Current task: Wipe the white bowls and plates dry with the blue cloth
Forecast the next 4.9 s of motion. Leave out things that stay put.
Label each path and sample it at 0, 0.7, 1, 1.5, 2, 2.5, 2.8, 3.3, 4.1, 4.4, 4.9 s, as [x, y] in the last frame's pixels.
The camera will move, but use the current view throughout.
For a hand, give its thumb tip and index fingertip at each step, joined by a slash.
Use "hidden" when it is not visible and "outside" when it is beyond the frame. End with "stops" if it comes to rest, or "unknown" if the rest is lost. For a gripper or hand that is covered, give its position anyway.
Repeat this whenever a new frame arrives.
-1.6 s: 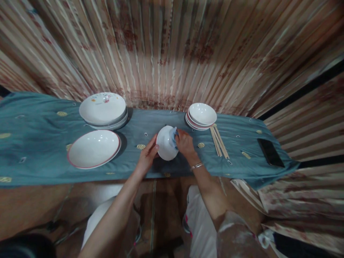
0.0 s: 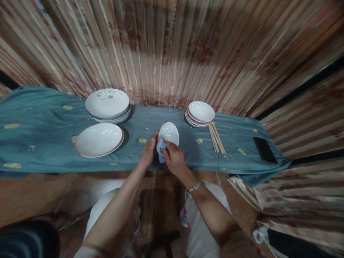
light blue cloth: [161, 149] [164, 135] [171, 130] [166, 141] [166, 133] [172, 136] [170, 140] [166, 144] [175, 125] [178, 130] [178, 138]
left hand: [154, 136]/[159, 131] [164, 142]/[159, 133] [163, 142]/[158, 132] [161, 141]/[156, 131] [163, 142]/[157, 131] [165, 142]/[158, 132] [166, 141]/[159, 131] [164, 136]/[157, 130] [166, 140]/[160, 131] stops
right hand: [163, 149]/[159, 143] [164, 133]/[163, 130] [173, 133]/[172, 128] [165, 151]/[159, 147] [161, 144]/[156, 134] [171, 147]/[167, 145] [170, 149]/[163, 149] [165, 143]/[158, 139] [170, 136]/[169, 124] [175, 141]/[172, 130] [175, 148]/[171, 149]

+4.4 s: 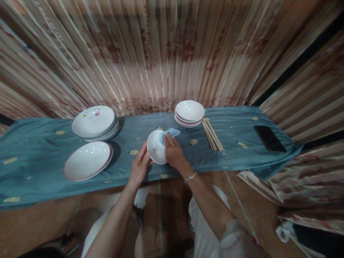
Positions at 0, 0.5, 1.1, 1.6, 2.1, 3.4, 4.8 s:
light blue cloth: [169, 135] [171, 143] [157, 161] [152, 149] [160, 142] [159, 157] [175, 127]
left hand: [153, 150]/[148, 141] [152, 150]/[147, 140] [151, 149]/[147, 141] [151, 150]/[147, 141] [151, 150]/[147, 142] [154, 156]/[154, 144] [142, 150]/[144, 150]
right hand: [168, 147]/[163, 136] [168, 155]/[165, 156] [157, 157]/[151, 161] [150, 155]/[143, 147] [153, 153]/[150, 149] [155, 161]/[156, 160] [170, 136]/[171, 124]

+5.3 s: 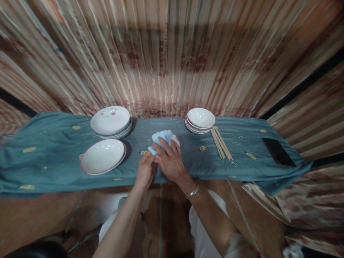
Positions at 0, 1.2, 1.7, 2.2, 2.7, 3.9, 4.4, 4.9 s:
small white bowl with red flowers: [165, 148] [162, 148] [160, 149] [157, 151] [154, 151] [152, 149] [153, 148] [158, 146]
light blue cloth: [161, 140] hidden [172, 138] [169, 139] [170, 143] [166, 152] [155, 152] [158, 146]
left hand: [159, 153]/[159, 150] [153, 150]/[153, 150] [149, 152]/[149, 149] [146, 148]/[147, 149] [142, 148]/[143, 143] [138, 148]/[144, 143] [141, 149]/[147, 143] [151, 148]/[150, 149]

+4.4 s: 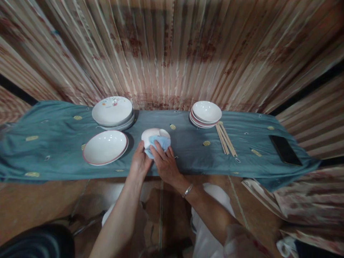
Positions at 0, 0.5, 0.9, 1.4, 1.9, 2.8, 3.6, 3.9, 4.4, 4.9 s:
small white bowl with red flowers: [155, 141] [162, 139] [165, 141] [169, 141] [170, 144] [165, 142] [161, 141] [158, 140] stops
light blue cloth: [157, 145] [162, 139] [163, 134] [169, 127] [180, 128] [180, 138] [178, 141] [174, 145] [170, 149] [172, 147]
left hand: [144, 142]/[149, 136] [154, 141]/[153, 142] [160, 141]/[160, 138] [164, 143]/[165, 142] [164, 143]/[164, 146] [156, 140]/[155, 143] [147, 140]/[150, 133] [143, 139]/[147, 133] [142, 139]/[145, 133] [147, 140]/[148, 133]
right hand: [155, 158]/[149, 147] [156, 155]/[151, 143] [159, 151]/[153, 138] [165, 144]/[159, 133] [179, 133]/[173, 125] [178, 133]/[173, 132] [177, 134]/[173, 134] [175, 140]/[172, 141] [173, 147]/[171, 148] [171, 145]/[168, 141]

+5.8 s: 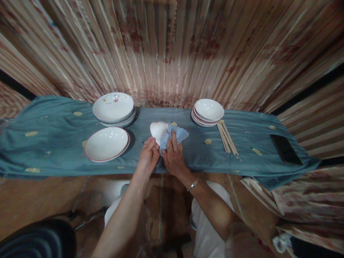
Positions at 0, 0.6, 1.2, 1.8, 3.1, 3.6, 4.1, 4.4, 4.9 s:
small white bowl with red flowers: [162, 135] [167, 135] [171, 136] [173, 137] [166, 137] [163, 137] [162, 136] [162, 136] [164, 135]
light blue cloth: [174, 135] [174, 133] [180, 127] [183, 131] [178, 138] [174, 143] [173, 142] [173, 141] [174, 137]
left hand: [156, 138]/[153, 137] [159, 138]/[160, 138] [167, 139]/[167, 139] [168, 141]/[168, 142] [157, 135]/[155, 140] [155, 134]/[153, 139] [154, 133]/[153, 135] [154, 133]/[152, 135] [158, 135]/[154, 137]
right hand: [163, 150]/[165, 134] [162, 147]/[164, 131] [173, 136]/[172, 123] [183, 129]/[178, 128] [181, 135]/[176, 136] [174, 142]/[174, 135] [164, 152]/[172, 138] [163, 153]/[169, 137] [163, 151]/[164, 136]

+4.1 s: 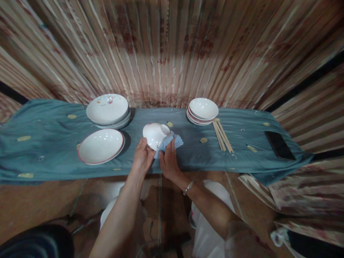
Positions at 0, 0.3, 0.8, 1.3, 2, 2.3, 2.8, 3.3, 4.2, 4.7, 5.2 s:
small white bowl with red flowers: [156, 137] [157, 137] [159, 136] [165, 136] [168, 137] [164, 137] [159, 137] stops
light blue cloth: [169, 143] [169, 141] [169, 137] [173, 131] [180, 133] [178, 135] [176, 138] [178, 131] [175, 135] stops
left hand: [148, 134]/[147, 136] [148, 134]/[147, 136] [152, 136]/[149, 138] [159, 138]/[158, 139] [160, 140]/[160, 142] [154, 139]/[155, 139] [149, 135]/[148, 140] stops
right hand: [160, 152]/[167, 138] [158, 153]/[164, 137] [158, 151]/[159, 137] [163, 141]/[164, 128] [180, 127]/[177, 130] [177, 129]/[174, 132] [177, 138]/[178, 130] [175, 141]/[169, 132] [171, 148]/[166, 135] [173, 146]/[168, 132] [173, 146]/[169, 136]

